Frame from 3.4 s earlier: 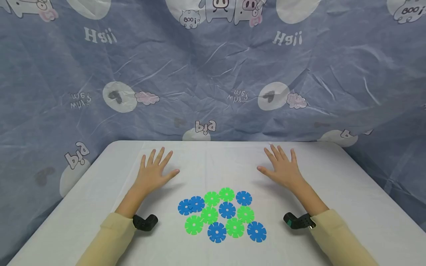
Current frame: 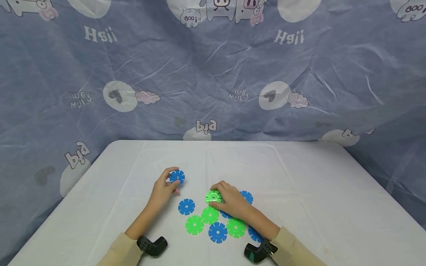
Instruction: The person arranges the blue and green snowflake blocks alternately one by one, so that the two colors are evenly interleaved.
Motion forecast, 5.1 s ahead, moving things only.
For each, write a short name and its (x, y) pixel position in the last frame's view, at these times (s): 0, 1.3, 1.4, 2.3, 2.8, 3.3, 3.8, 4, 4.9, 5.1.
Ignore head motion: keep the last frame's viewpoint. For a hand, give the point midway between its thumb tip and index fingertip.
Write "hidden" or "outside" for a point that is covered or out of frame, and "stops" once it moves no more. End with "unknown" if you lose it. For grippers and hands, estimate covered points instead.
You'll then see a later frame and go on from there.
blue snowflake block: (177, 177) (152, 180) (152, 179) (153, 179) (156, 179) stops
green snowflake block: (214, 198) (214, 198) (214, 198) (214, 197) (214, 198) (214, 197) (213, 193) (208, 192) (182, 181) (179, 182)
left hand: (183, 175) (156, 178) (156, 177) (157, 179) stops
right hand: (214, 197) (214, 197) (214, 197) (214, 197) (214, 197) (214, 196) (212, 190) (207, 188) (185, 179) (183, 181)

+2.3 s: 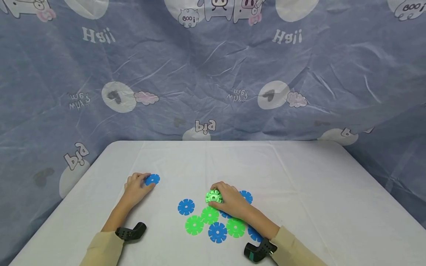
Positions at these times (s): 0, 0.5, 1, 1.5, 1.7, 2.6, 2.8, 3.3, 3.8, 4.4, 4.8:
green snowflake block: (214, 197) (214, 198) (213, 197) (212, 193) (207, 192) (182, 181) (179, 182) (174, 184) (173, 182) stops
right hand: (214, 197) (214, 197) (214, 196) (212, 190) (206, 188) (184, 180) (183, 181) (179, 183) (176, 188) stops

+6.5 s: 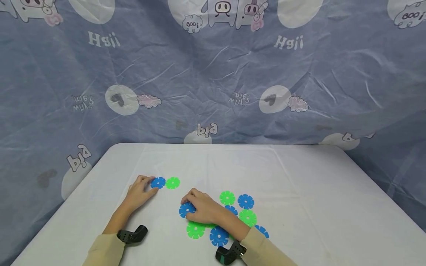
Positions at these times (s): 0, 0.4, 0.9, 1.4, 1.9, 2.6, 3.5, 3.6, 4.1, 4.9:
blue snowflake block: (187, 211) (186, 210) (183, 209) (189, 192) (192, 188) (190, 188) (188, 183) stops
right hand: (188, 210) (187, 210) (184, 208) (191, 190) (196, 187) (193, 189) stops

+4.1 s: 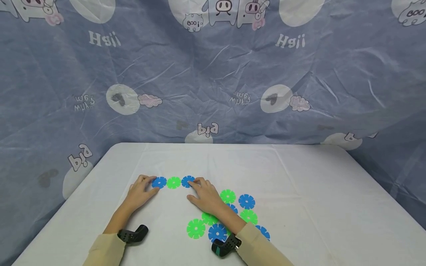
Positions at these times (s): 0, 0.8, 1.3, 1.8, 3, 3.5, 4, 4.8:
green snowflake block: (228, 197) (228, 197) (228, 197) (228, 197) (221, 188) (211, 178) (207, 180) (205, 181)
right hand: (193, 189) (194, 190) (203, 206) (228, 197) (223, 186) (216, 174) (214, 177) (211, 181)

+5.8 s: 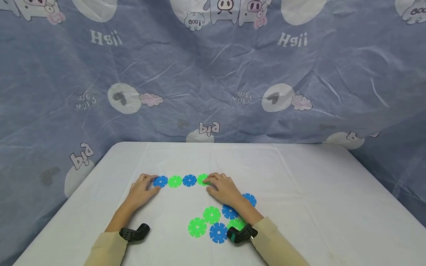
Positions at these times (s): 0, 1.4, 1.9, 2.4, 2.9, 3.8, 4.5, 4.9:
right hand: (209, 185) (220, 183) (241, 194) (250, 197) (250, 198) (252, 197) stops

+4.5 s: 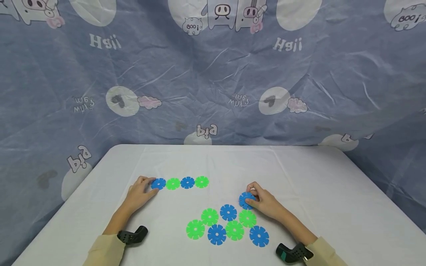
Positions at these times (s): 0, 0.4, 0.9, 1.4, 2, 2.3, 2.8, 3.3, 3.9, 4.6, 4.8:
blue snowflake block: (247, 201) (246, 201) (240, 198) (228, 187) (219, 180) (217, 181) stops
right hand: (251, 197) (249, 195) (241, 193) (231, 183) (224, 177) (222, 179) stops

